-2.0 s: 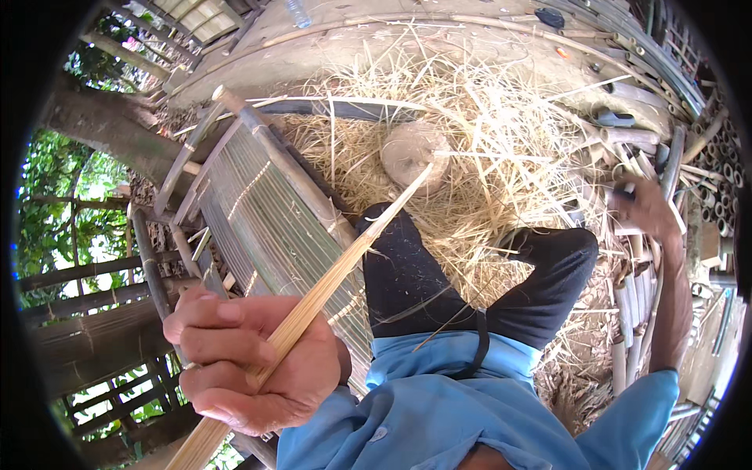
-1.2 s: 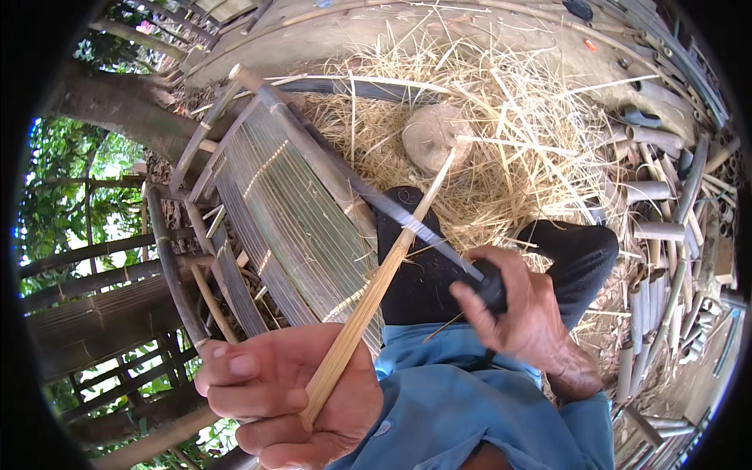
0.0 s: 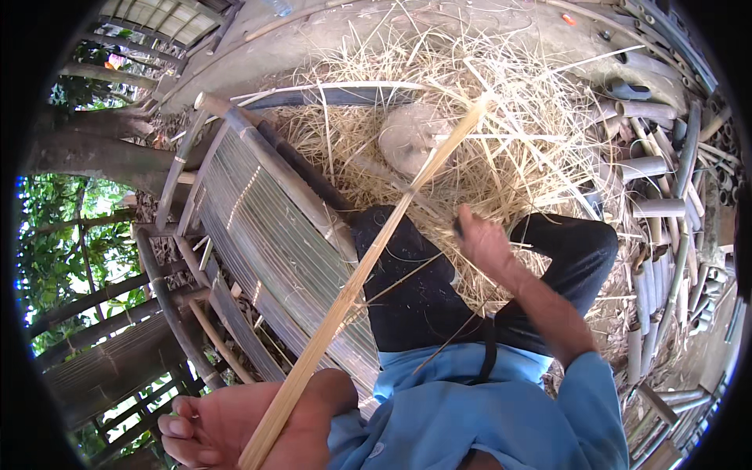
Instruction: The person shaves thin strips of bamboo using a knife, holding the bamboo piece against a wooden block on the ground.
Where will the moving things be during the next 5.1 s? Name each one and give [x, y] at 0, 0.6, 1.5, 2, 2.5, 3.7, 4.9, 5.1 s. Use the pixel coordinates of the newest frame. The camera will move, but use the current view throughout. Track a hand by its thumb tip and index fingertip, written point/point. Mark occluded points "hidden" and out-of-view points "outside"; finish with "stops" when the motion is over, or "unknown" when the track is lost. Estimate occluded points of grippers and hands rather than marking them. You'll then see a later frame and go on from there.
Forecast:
black-handled long knife: [411, 194] [422, 187] [405, 176] [387, 185] [404, 160] [422, 171] [440, 117] [402, 137]
long thin bamboo strip: [341, 308] [334, 228] [308, 206] [326, 219] [339, 208] [338, 218] [295, 208] [235, 192]
left hand: outside [206, 370]/[253, 335] [145, 285]/[186, 281] [145, 317]/[192, 290] [145, 293]/[189, 277] [144, 310]/[188, 290] [155, 267]/[165, 255] [149, 238]/[161, 209]
right hand: [448, 243]/[455, 233] [448, 211]/[456, 193] [417, 194]/[426, 190] [411, 200]/[416, 192] [426, 192]/[431, 181] [433, 193]/[439, 184] [462, 150]/[471, 145] [435, 175]/[449, 166]

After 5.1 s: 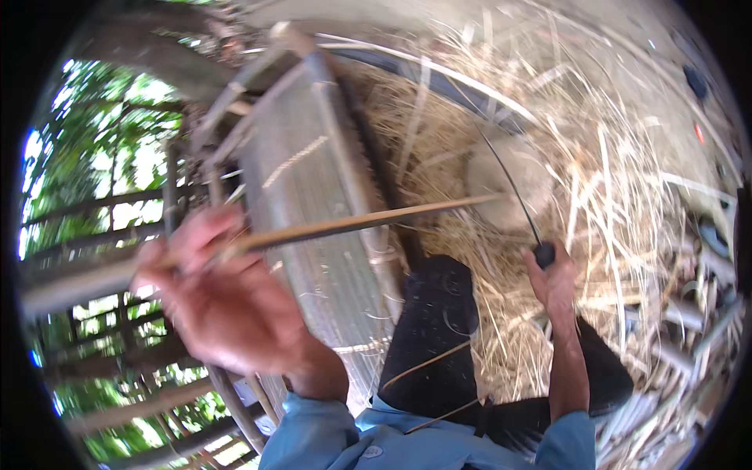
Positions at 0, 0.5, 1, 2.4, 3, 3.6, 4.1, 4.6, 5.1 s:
black-handled long knife: [512, 184] [475, 220] [451, 260] [602, 232] [574, 216] [506, 212] [498, 224] [495, 220] [396, 265]
long thin bamboo strip: [282, 236] [191, 229] [201, 274] [271, 268] [307, 322] [300, 322] [297, 301] [298, 279] [297, 315]
left hand: [139, 291]/[156, 249] [174, 263]/[182, 248] [197, 318]/[187, 300] [385, 265]/[366, 255] [266, 279]/[270, 261] [283, 313]/[292, 313] [281, 283]/[284, 281] [280, 271]/[281, 268] [298, 321]/[284, 316]
right hand: [525, 250]/[543, 245] [492, 315]/[527, 292] [496, 347]/[529, 342] [623, 313]/[645, 318] [570, 309]/[596, 300] [516, 306]/[540, 293] [510, 309]/[532, 295] [504, 303]/[522, 290] [418, 320]/[430, 303]

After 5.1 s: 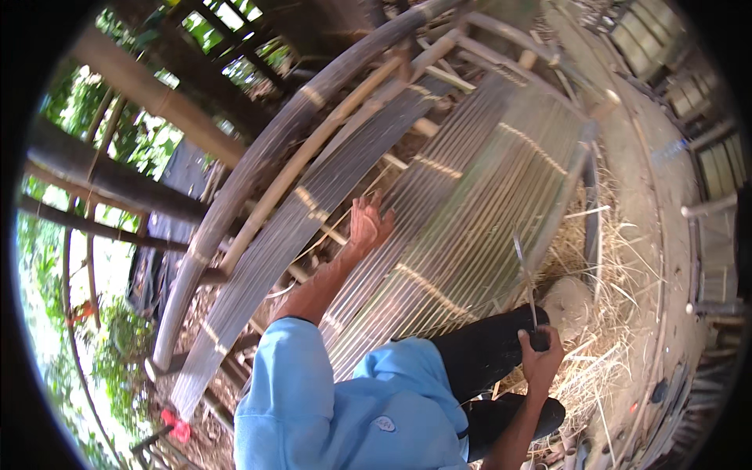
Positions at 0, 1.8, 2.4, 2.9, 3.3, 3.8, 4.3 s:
black-handled long knife: [529, 288] [430, 307] [430, 307] [430, 307] [424, 308] [428, 314] [488, 316]
long thin bamboo strip: [378, 202] [315, 297] [308, 295] [440, 169] stops
left hand: [390, 213]/[379, 193] [282, 329]/[288, 342] [282, 333]/[286, 347] [298, 315]/[289, 314] [331, 285]/[323, 277] [338, 229]/[333, 227] [467, 199]/[460, 190]
right hand: [524, 334]/[540, 333] [340, 269]/[341, 254] [337, 276]/[340, 261] [365, 264]/[368, 244] [474, 307]/[474, 282] [486, 323]/[484, 301] [524, 358]/[536, 336]

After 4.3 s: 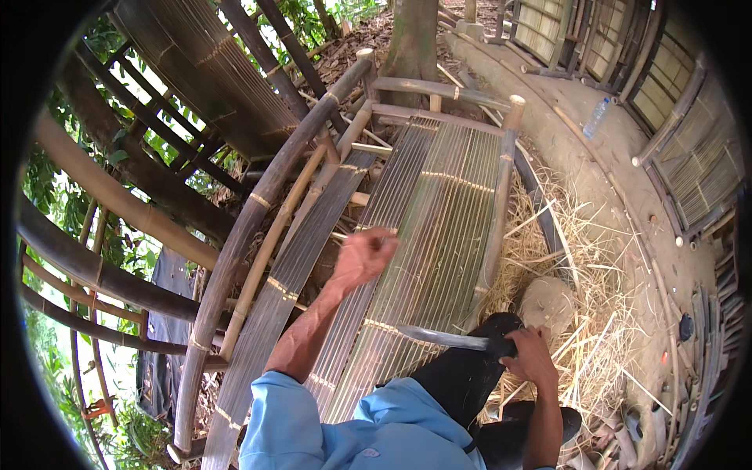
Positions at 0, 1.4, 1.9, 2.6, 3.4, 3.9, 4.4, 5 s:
black-handled long knife: [456, 341] [524, 314] [549, 294] [592, 315] [593, 340] [590, 341] [593, 340] [584, 331]
long thin bamboo strip: hidden hidden [304, 267] [321, 236] hidden hidden [655, 103] [537, 176]
left hand: [387, 250]/[382, 245] [332, 268]/[330, 274] [316, 281]/[308, 277] [311, 266]/[307, 252] unknown
right hand: [501, 363]/[505, 340] [527, 359]/[528, 355] [548, 352]/[544, 347] [553, 367]/[568, 349] [559, 392]/[576, 375] [560, 391]/[573, 375] [561, 389]/[573, 376] [554, 382]/[569, 374]

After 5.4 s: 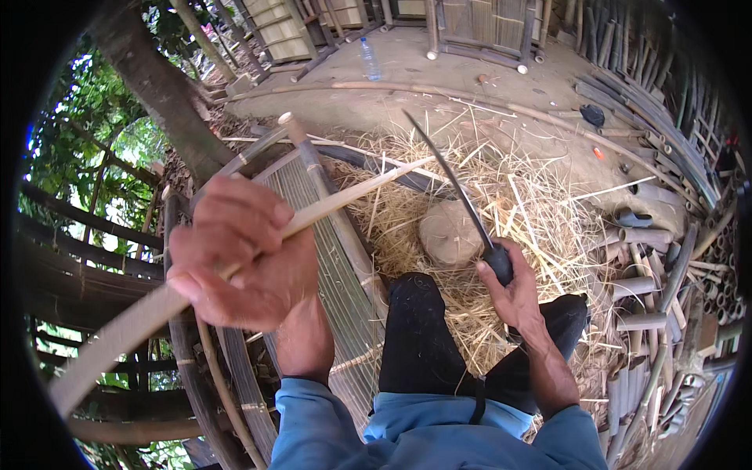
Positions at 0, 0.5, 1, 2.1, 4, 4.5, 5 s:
black-handled long knife: [464, 200] [412, 185] [383, 192] [343, 109] [406, 276] [425, 262] [343, 311]
long thin bamboo strip: [282, 231] [353, 221] [345, 224] [274, 59] [283, 279] [381, 296] [398, 295]
left hand: [167, 284]/[242, 262] [225, 298]/[291, 299] [225, 309]/[272, 317] unknown
right hand: [480, 266]/[492, 243] [432, 225]/[446, 202] [418, 238]/[434, 224] [405, 160]/[422, 135] [444, 323]/[460, 304] [461, 320]/[478, 294] [433, 334]/[450, 315]

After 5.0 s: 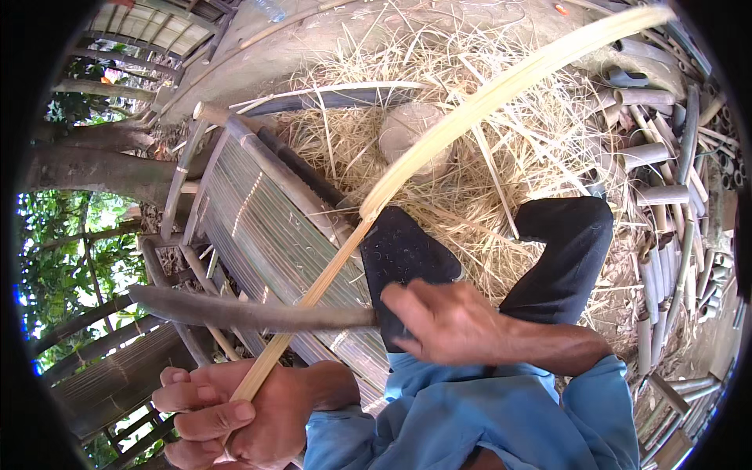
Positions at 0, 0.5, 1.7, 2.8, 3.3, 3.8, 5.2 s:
black-handled long knife: [282, 317] [387, 193] [439, 156] [455, 167] [414, 133] [409, 146] [440, 180]
long thin bamboo strip: [308, 301] [309, 295] [338, 196] [343, 205] [363, 212] hidden [286, 215]
left hand: outside/[223, 442] outside/[216, 440] [88, 310]/[142, 269] [88, 289]/[143, 262] [109, 247]/[156, 236] unknown
right hand: [400, 300]/[413, 273] [428, 226]/[441, 206] [453, 182]/[461, 172] [459, 176]/[472, 172] [445, 165]/[456, 154] [441, 167]/[451, 159] [452, 197]/[455, 181]

